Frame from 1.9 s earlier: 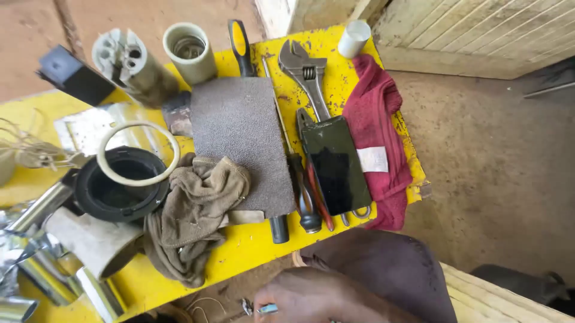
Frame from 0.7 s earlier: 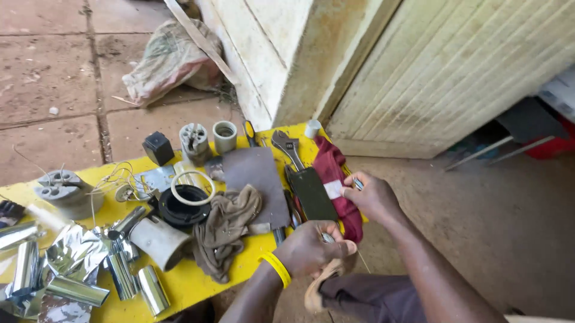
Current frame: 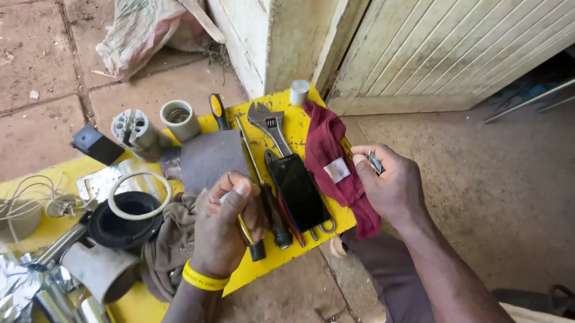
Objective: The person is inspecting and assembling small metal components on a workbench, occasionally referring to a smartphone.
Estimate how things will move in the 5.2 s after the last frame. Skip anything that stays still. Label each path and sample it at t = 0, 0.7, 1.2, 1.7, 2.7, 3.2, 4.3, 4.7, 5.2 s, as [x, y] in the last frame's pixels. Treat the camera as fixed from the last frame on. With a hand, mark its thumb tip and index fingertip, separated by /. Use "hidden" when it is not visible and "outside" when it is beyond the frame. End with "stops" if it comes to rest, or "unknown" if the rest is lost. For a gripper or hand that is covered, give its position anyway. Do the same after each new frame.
shiny foil-wound cylinder: [237, 218] [233, 198] [259, 196] [248, 198] [270, 206] [273, 211] [279, 212] stops
small blue-green utility knife: [375, 163] [341, 183] [331, 191] [336, 184] [311, 186] [295, 187] [297, 184] [297, 185] [300, 191]
dark red cloth with white label: [337, 166] [326, 147] stops
left hand: [243, 185]/[253, 199] [213, 168]/[243, 157] [250, 195]/[272, 168] [238, 178]/[262, 178] [262, 194]/[281, 170] [269, 197]/[284, 178] [278, 192]/[285, 187] [280, 194]/[284, 186] [286, 197]/[284, 186]
right hand: [358, 161]/[352, 154] [327, 182]/[311, 173] [306, 187]/[295, 180] [315, 185]/[305, 178] [310, 188]/[293, 166] [293, 190]/[293, 180] stops

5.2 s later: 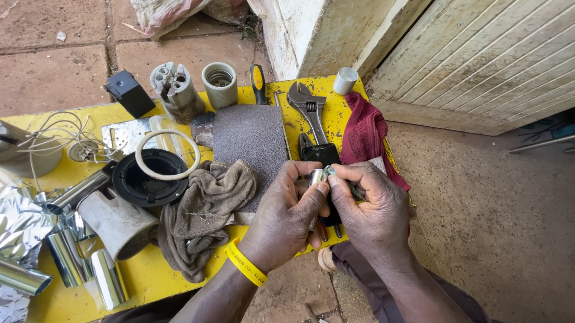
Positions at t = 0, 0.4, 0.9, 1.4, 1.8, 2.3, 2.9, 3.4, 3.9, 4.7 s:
shiny foil-wound cylinder: [314, 196] [310, 189] [314, 185] [314, 184] [313, 186] [310, 190] [307, 194] [305, 187] stops
left hand: [325, 185]/[322, 173] [323, 191]/[318, 170] [322, 182]/[329, 174] [324, 183]/[330, 177] [321, 189]/[324, 172] [320, 194]/[311, 161] [311, 175]/[324, 182] [314, 187]/[315, 164] [316, 190]/[305, 158] [315, 192]/[310, 161]
right hand: [336, 176]/[336, 168] [331, 176]/[329, 169] [337, 178]/[337, 170] [334, 175]/[334, 166] [331, 177]/[331, 170] [327, 177]/[328, 171] [326, 178]/[326, 171] stops

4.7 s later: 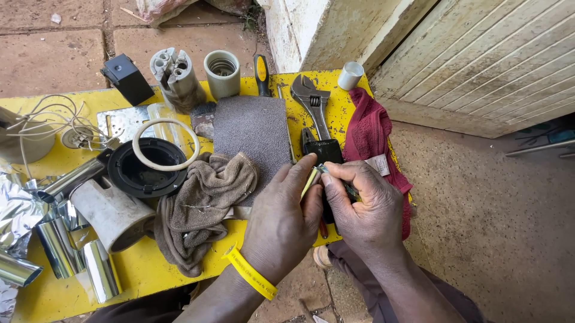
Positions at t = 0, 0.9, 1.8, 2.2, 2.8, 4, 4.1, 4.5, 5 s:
shiny foil-wound cylinder: [309, 184] [305, 186] [301, 184] [306, 184] [295, 177] [320, 172] [318, 173] [313, 177] [306, 174]
small blue-green utility knife: [339, 180] [336, 181] [333, 180] [336, 179] [335, 187] [343, 201] [341, 201] [336, 189] [339, 184]
left hand: [318, 187]/[314, 156] [315, 183]/[312, 160] [312, 182]/[307, 163] [313, 187]/[309, 159] [285, 151]/[281, 148] [291, 163]/[296, 148] [289, 159]/[293, 151] [293, 157]/[294, 154] [296, 163]/[301, 157]
right hand: [327, 174]/[327, 168] [327, 174]/[326, 168] [325, 175]/[323, 168] [327, 174]/[326, 165] [306, 197]/[326, 168] [340, 167]/[333, 174] [338, 167]/[330, 175] [326, 176]/[325, 180] [313, 188]/[321, 182]

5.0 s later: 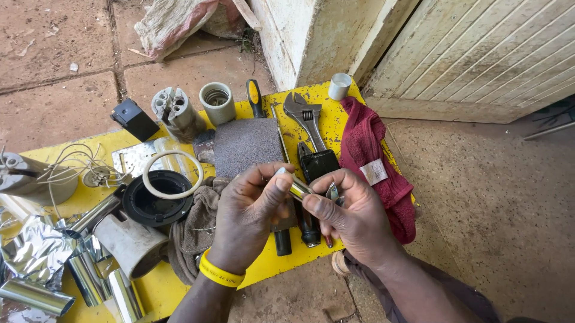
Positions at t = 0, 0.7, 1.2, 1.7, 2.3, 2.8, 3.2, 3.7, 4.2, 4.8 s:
shiny foil-wound cylinder: [300, 189] [295, 190] [254, 171] [255, 171] [257, 174] [262, 174] [261, 176] [261, 176] [271, 175] [270, 178]
small blue-green utility knife: [333, 195] [340, 194] [361, 195] [340, 189] [357, 188] [345, 187] [336, 178] [374, 184] [369, 189] [330, 183]
left hand: [287, 181]/[294, 174] [289, 182]/[291, 173] [241, 159]/[242, 164] [243, 161]/[243, 164] [246, 161]/[246, 165] [251, 163]/[249, 166] [251, 163]/[250, 166] [250, 164]/[250, 166] [256, 166]/[262, 155] [256, 167]/[262, 158]
right hand: [308, 202]/[316, 195] [323, 197]/[317, 192] [330, 203]/[350, 175] [315, 201]/[340, 155] [329, 193]/[352, 145] [320, 201]/[340, 151] [313, 195]/[334, 140] [351, 182]/[355, 161] [342, 195]/[353, 187] [312, 196]/[333, 140]

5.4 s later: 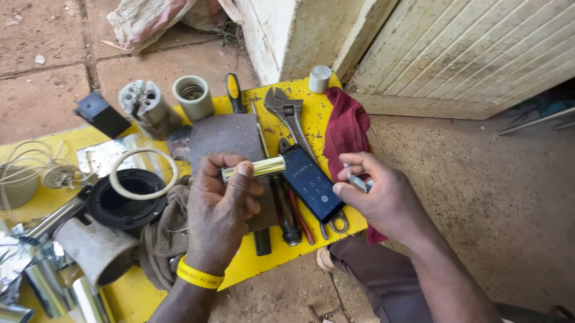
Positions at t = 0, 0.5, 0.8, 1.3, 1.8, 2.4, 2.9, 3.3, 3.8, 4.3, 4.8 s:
shiny foil-wound cylinder: [254, 169] [253, 170] [253, 170] [250, 173] [259, 168] [283, 181] [253, 177] [271, 180] [264, 183] [261, 173] [263, 183]
small blue-green utility knife: [358, 182] [350, 190] [361, 184] [361, 182] [358, 182] [338, 187] [352, 180] [338, 184] [320, 190] [340, 184] [321, 189]
left hand: [244, 167]/[241, 167] [243, 166]/[241, 167] [243, 166]/[244, 164] [217, 162]/[248, 162] [260, 174]/[257, 173] [264, 180]/[281, 171] [241, 165]/[254, 159] [272, 192]/[269, 169] [238, 164]/[257, 159] [264, 181]/[258, 157] [260, 190]/[266, 169]
right hand: [335, 189]/[338, 162] [340, 193]/[330, 171] [344, 179]/[331, 175] [338, 180]/[330, 173] [334, 177]/[326, 171] [313, 182]/[298, 171] [326, 180]/[310, 163] [310, 189]/[304, 157] [296, 186]/[280, 174] [313, 183]/[302, 163] [292, 194]/[291, 187]

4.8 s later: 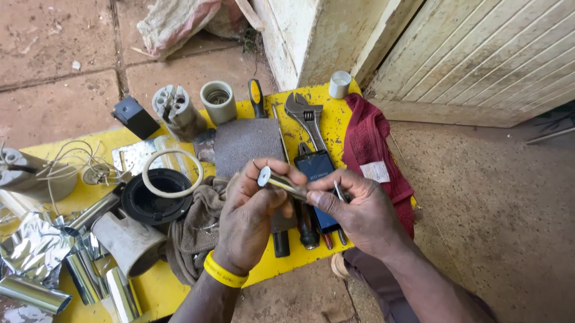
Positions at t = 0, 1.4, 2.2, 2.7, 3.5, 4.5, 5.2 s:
shiny foil-wound cylinder: [284, 184] [270, 190] [313, 205] [319, 176] [313, 175] [286, 172] [295, 189]
small blue-green utility knife: [341, 192] [366, 183] [352, 188] [370, 179] [360, 184] [372, 183] [350, 191]
left hand: [282, 190]/[288, 170] [275, 167]/[281, 171] [320, 215]/[333, 180] [299, 186]/[302, 158] [291, 176]/[287, 168] [267, 170]/[276, 143] [271, 166]/[290, 150]
right hand: [312, 196]/[311, 189] [338, 182]/[338, 173] [326, 195]/[323, 166] [341, 182]/[343, 169] [337, 183]/[336, 178] [354, 184]/[339, 176] [326, 193]/[318, 175]

